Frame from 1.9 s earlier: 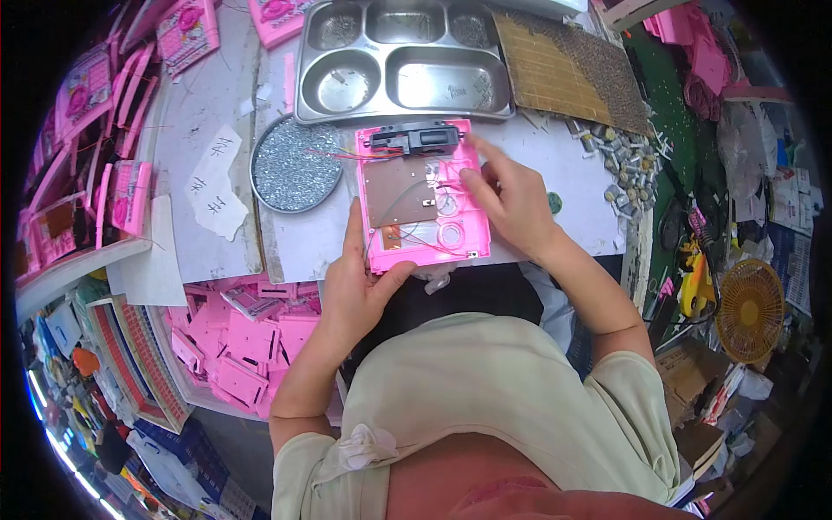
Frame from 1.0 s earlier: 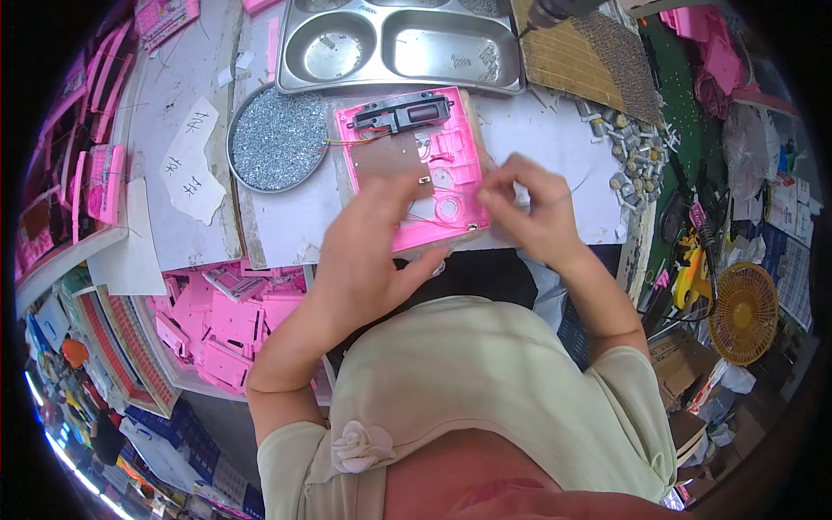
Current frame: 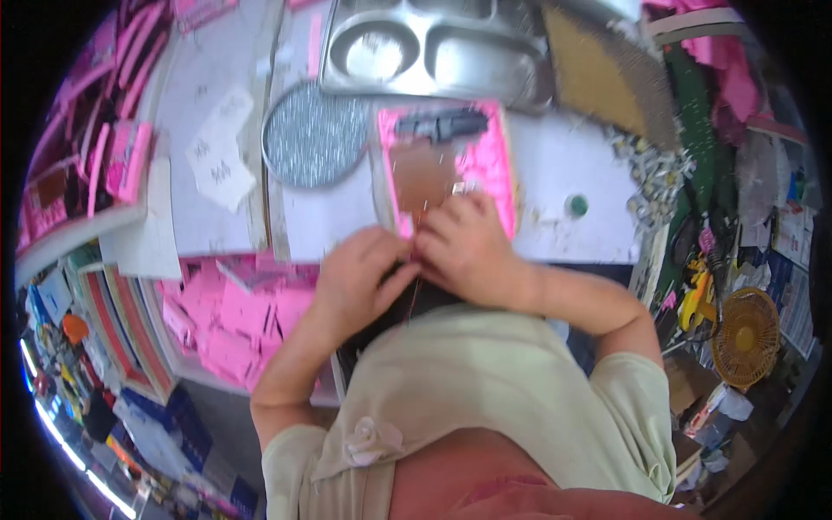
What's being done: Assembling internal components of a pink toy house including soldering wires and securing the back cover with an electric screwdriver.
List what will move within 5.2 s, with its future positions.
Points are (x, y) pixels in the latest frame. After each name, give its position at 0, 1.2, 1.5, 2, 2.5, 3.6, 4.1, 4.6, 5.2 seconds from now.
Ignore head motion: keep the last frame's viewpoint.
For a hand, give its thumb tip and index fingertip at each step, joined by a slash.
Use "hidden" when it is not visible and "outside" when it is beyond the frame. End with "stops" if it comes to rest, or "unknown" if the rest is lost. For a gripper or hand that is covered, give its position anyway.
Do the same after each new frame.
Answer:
pink toy house panel with circuit board: (446, 166) (438, 177) (443, 175) (442, 174) (446, 173) (472, 163) stops
white plastic latch: hidden hidden hidden hidden hidden (574, 135) (487, 69) (483, 93) (501, 120)
left hand: (413, 269)/(405, 252) (408, 267)/(403, 257) (405, 262)/(402, 249) (404, 260)/(400, 250) (396, 267)/(401, 249) (474, 64)/(478, 53) (455, 50)/(451, 47) (465, 81)/(470, 47) (463, 76)/(466, 66)

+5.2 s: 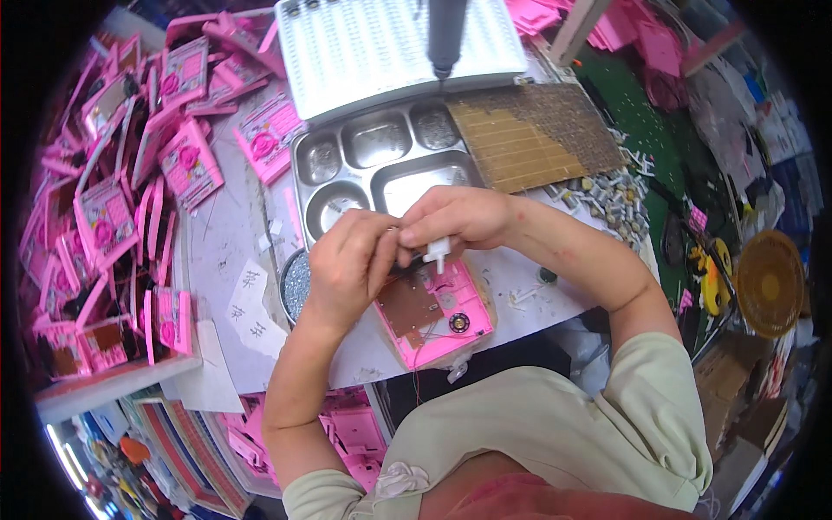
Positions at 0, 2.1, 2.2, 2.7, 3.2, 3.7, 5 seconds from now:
white plastic latch: (438, 250) (440, 306) (441, 314) (459, 346) (511, 338) (485, 284) (463, 295)
left hand: (396, 230)/(394, 223) (422, 336)/(424, 328) (424, 342)/(427, 333) (452, 360)/(457, 354) (481, 323)/(480, 337) (426, 295)/(423, 291) (415, 310)/(416, 300)
right hand: (401, 237)/(404, 259) (408, 316)/(409, 306) (410, 323)/(410, 312) (450, 362)/(437, 350) (528, 352)/(501, 332) (506, 290)/(494, 271) (605, 248)/(609, 229)

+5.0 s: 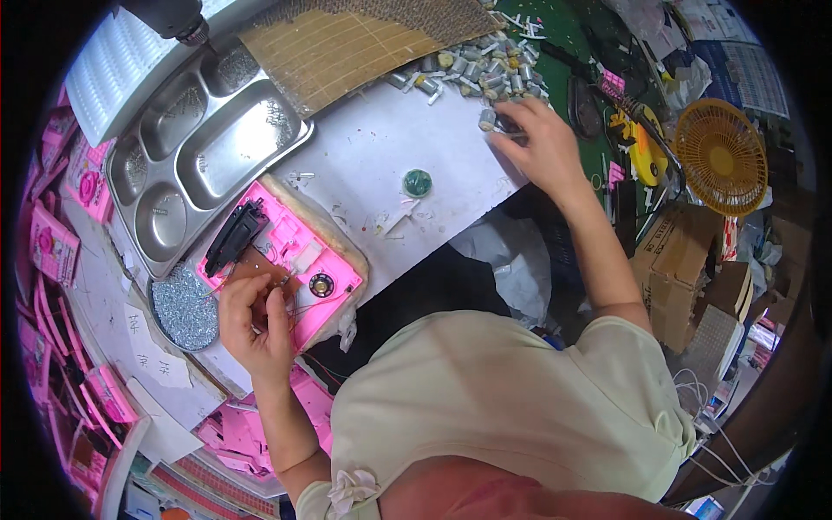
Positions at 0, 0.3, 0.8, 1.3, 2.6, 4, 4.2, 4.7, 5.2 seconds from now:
small silver motor: (490, 121) (408, 121) (367, 221) (466, 133) (442, 144) (407, 134) (404, 134) (396, 135) (388, 136)
left hand: (273, 289)/(266, 279) (286, 271)/(279, 260) (371, 246)/(353, 227) (343, 81)/(333, 70) (285, 36)/(267, 41) (339, 138)/(335, 126) (349, 141)/(345, 131) (332, 136)/(327, 127) (287, 160)/(285, 150)
right hand: (495, 133)/(495, 108) (409, 138)/(406, 110) (390, 221)/(367, 202) (498, 138)/(501, 135) (480, 141)/(477, 144) (415, 136)/(410, 112) (357, 135)/(360, 144) (345, 132)/(352, 136) (339, 86)/(336, 69)

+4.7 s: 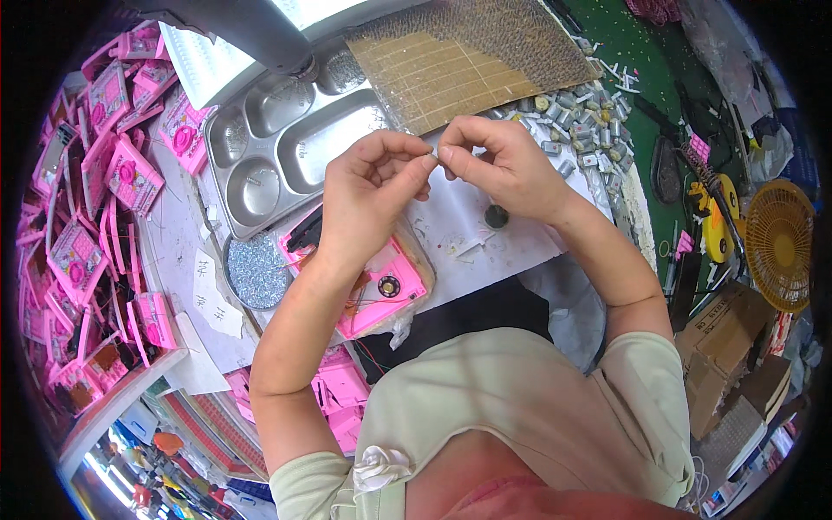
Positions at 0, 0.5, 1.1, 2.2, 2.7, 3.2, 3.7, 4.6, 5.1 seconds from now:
small silver motor: (486, 167) (478, 166) (475, 164) (487, 266) (511, 211) (485, 265) (524, 201) (506, 209) (506, 204)
left hand: (428, 159)/(425, 148) (384, 170)/(383, 160) (354, 270)/(367, 252) (476, 277)/(468, 265) (389, 293)/(386, 283) (457, 282)/(454, 273) (394, 278)/(390, 267) (384, 295)/(382, 287) (415, 294)/(411, 285)
right hand: (440, 159)/(446, 162) (440, 110)/(440, 93) (488, 171)/(478, 153) (498, 280)/(504, 272) (524, 224)/(502, 194) (506, 258)/(484, 217) (532, 221)/(515, 189) (520, 221)/(501, 196) (516, 222)/(496, 197)

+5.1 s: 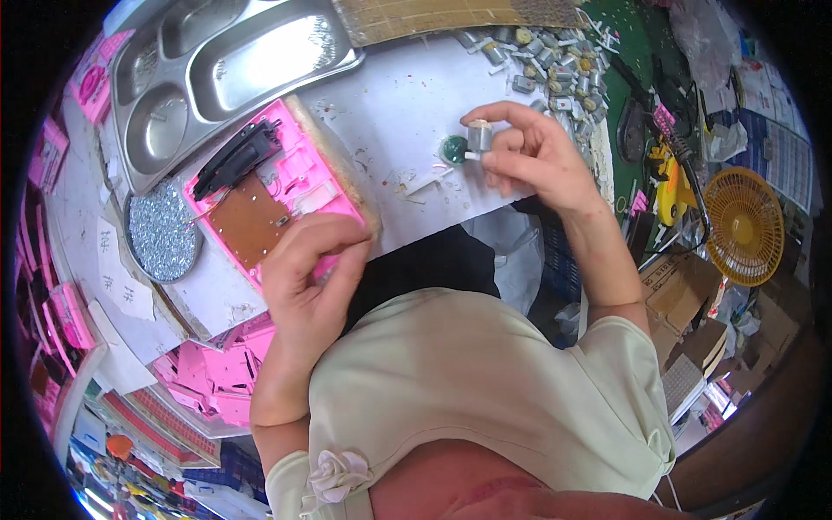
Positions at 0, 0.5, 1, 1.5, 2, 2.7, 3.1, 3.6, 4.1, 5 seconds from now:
small silver motor: (478, 136) (380, 212) (383, 229) (358, 259) (327, 253) (301, 169) (301, 161) hidden hidden hidden
left hand: (360, 244)/(356, 232) (375, 244)/(354, 218) (368, 249)/(354, 233) (339, 261)/(321, 254) (316, 258)/(298, 255) (313, 253)/(299, 226) (252, 225)/(241, 221) (248, 225)/(239, 228) (233, 239)/(223, 244) (268, 181)/(271, 171)
right hand: (485, 159)/(460, 128) (405, 222)/(360, 197) (388, 247)/(363, 187) (368, 275)/(337, 246) (356, 252)/(321, 248) (322, 164)/(303, 145) (326, 157)/(308, 142) (262, 198)/(247, 190) (281, 187)/(261, 183) (295, 168)/(289, 155)

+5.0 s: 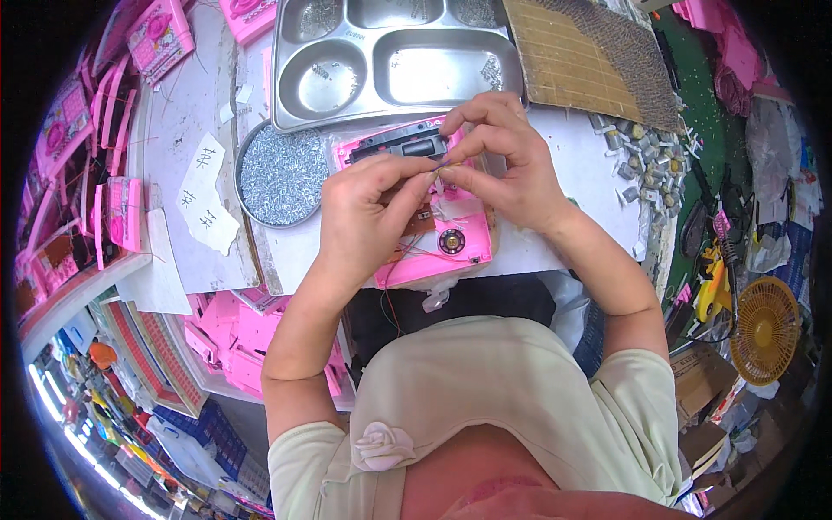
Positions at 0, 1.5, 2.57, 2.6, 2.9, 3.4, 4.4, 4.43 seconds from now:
black soldering iron: hidden (727, 328) (564, 230) (564, 230) (565, 231) (575, 225) (564, 220) (564, 219)
left hand: (424, 176)/(428, 169) (416, 177)/(415, 171) (444, 187)/(441, 181) (444, 187)/(441, 181) (442, 188)/(439, 177) (443, 187)/(440, 175) stops
right hand: (450, 175)/(452, 162) (729, 336)/(731, 315) (525, 230)/(543, 207) (525, 230)/(543, 207) (531, 231)/(550, 208) (543, 224)/(563, 201) (529, 217)/(546, 194) (528, 217)/(545, 194)

